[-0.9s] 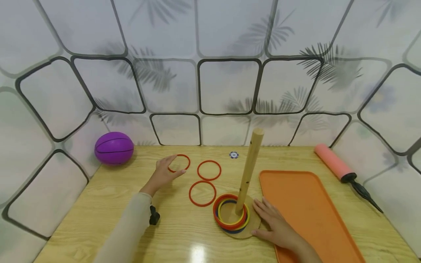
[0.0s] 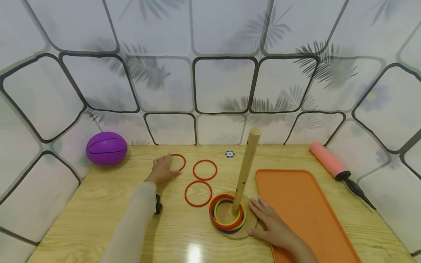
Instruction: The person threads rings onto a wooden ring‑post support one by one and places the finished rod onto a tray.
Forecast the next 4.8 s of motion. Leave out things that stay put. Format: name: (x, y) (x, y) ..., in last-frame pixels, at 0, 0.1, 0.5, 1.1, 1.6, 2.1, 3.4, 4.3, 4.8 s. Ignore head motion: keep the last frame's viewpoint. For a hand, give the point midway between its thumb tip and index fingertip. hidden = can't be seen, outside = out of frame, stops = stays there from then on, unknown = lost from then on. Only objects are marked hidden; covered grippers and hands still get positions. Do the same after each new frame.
thin red ring: (174, 163) (174, 163) (174, 164) (175, 166) (180, 166) (189, 164) (242, 136) (235, 181) (232, 195)
left hand: (176, 162) (176, 162) (176, 163) (176, 165) (181, 165) (191, 162) (243, 135) (236, 179) (232, 193)

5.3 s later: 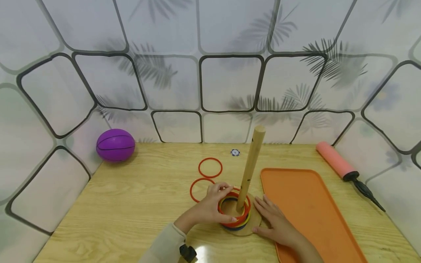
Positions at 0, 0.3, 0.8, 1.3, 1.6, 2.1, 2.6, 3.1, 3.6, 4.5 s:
thin red ring: (203, 191) (203, 191) (203, 191) (203, 191) (203, 191) (203, 191) (203, 194) (200, 193) (195, 181) (203, 154)
left hand: (234, 202) (233, 204) (226, 204) (204, 190) (203, 189) (203, 190) (203, 193) (199, 191) (195, 179) (201, 150)

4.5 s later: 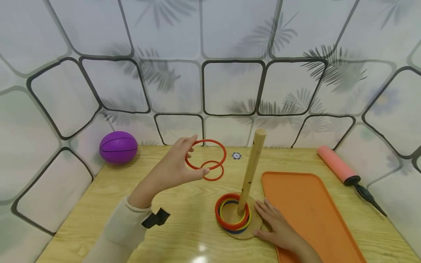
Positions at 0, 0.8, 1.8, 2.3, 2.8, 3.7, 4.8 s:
thin red ring: (205, 155) (224, 128) (254, 140) (243, 153) (239, 171) (233, 200) (243, 200)
left hand: (203, 152) (221, 126) (251, 137) (241, 152) (239, 171) (232, 198) (220, 193)

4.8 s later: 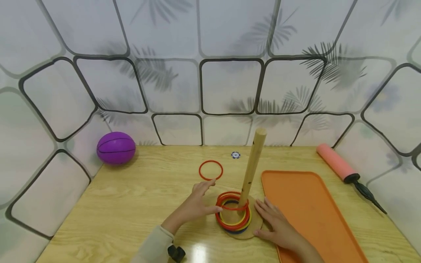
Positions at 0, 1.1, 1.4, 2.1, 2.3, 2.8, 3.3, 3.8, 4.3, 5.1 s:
thin red ring: (210, 170) (210, 170) (210, 170) (212, 170) (212, 170) (211, 173) (209, 167) (212, 158) (213, 150) (227, 128)
left hand: (219, 193) (211, 169) (213, 168) (212, 170) (212, 169) (211, 172) (208, 166) (211, 156) (211, 146) (224, 125)

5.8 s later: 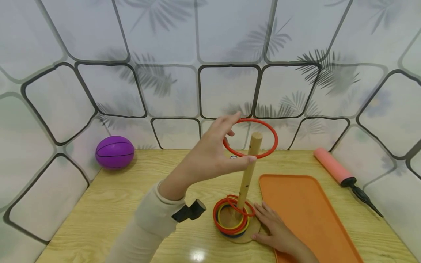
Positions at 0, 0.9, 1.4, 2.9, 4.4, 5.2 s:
thin red ring: (251, 139) (239, 169) (235, 184) (230, 210) stops
left hand: (248, 136) (238, 167) (233, 181) (229, 206) (247, 186) (243, 185)
right hand: (251, 220) (250, 220) (250, 219) (250, 219) (288, 210) (321, 227)

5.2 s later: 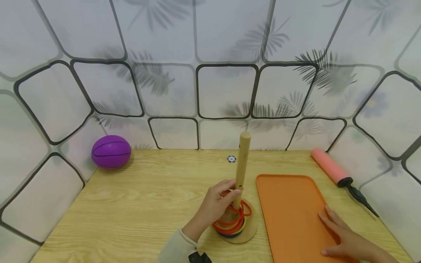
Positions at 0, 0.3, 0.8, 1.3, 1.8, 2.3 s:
thin red ring: (239, 206) (226, 204) (206, 188) (217, 187) (226, 196) (225, 199)
thin red ring: (228, 213) (216, 210) (196, 197) (208, 196) (216, 204) (215, 209)
wooden ring post with round base: (238, 194) (226, 190) (204, 170) (216, 168) (225, 179) (225, 186)
orange plastic tray: (299, 221) (291, 221) (264, 219) (235, 218) (225, 218) (224, 218)
left hand: (240, 185) (229, 182) (207, 165) (219, 164) (228, 172) (228, 176)
right hand: (318, 227) (310, 226) (279, 224) (251, 224) (239, 223) (241, 223)

